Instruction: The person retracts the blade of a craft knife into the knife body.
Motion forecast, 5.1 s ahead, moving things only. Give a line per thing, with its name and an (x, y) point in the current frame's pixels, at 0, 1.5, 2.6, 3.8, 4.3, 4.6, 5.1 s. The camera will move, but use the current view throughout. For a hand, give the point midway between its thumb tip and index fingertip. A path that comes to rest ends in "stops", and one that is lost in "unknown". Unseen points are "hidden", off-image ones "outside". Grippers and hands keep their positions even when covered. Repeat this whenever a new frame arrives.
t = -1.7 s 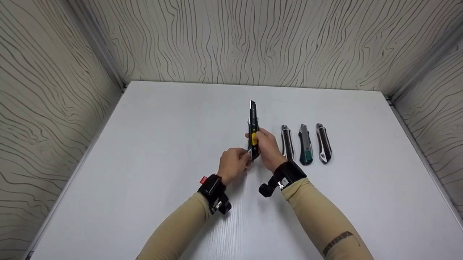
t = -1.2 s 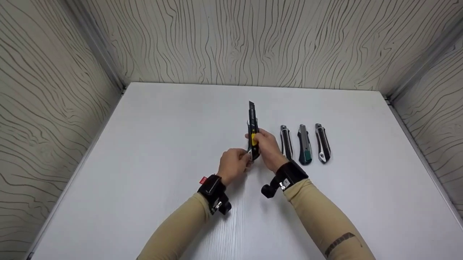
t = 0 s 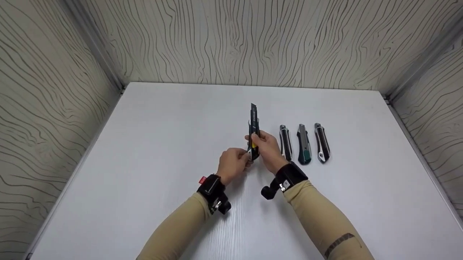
black craft knife with yellow slider: (254, 135) (252, 134) (252, 133) (251, 132) (252, 133) (258, 134) (268, 139)
left hand: (256, 162) (254, 161) (254, 159) (253, 159) (256, 160) (260, 161) (270, 163)
right hand: (257, 140) (256, 140) (257, 139) (256, 141) (258, 143) (264, 143) (274, 149)

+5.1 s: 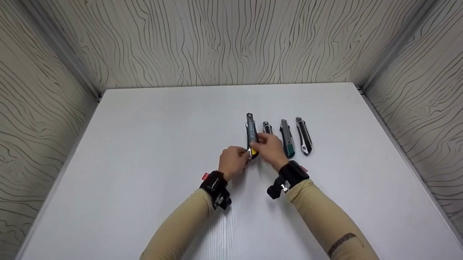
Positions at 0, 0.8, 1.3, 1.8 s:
left hand: (255, 160) (252, 165) (243, 161) (235, 159)
right hand: (258, 145) (258, 151) (259, 151) (261, 154)

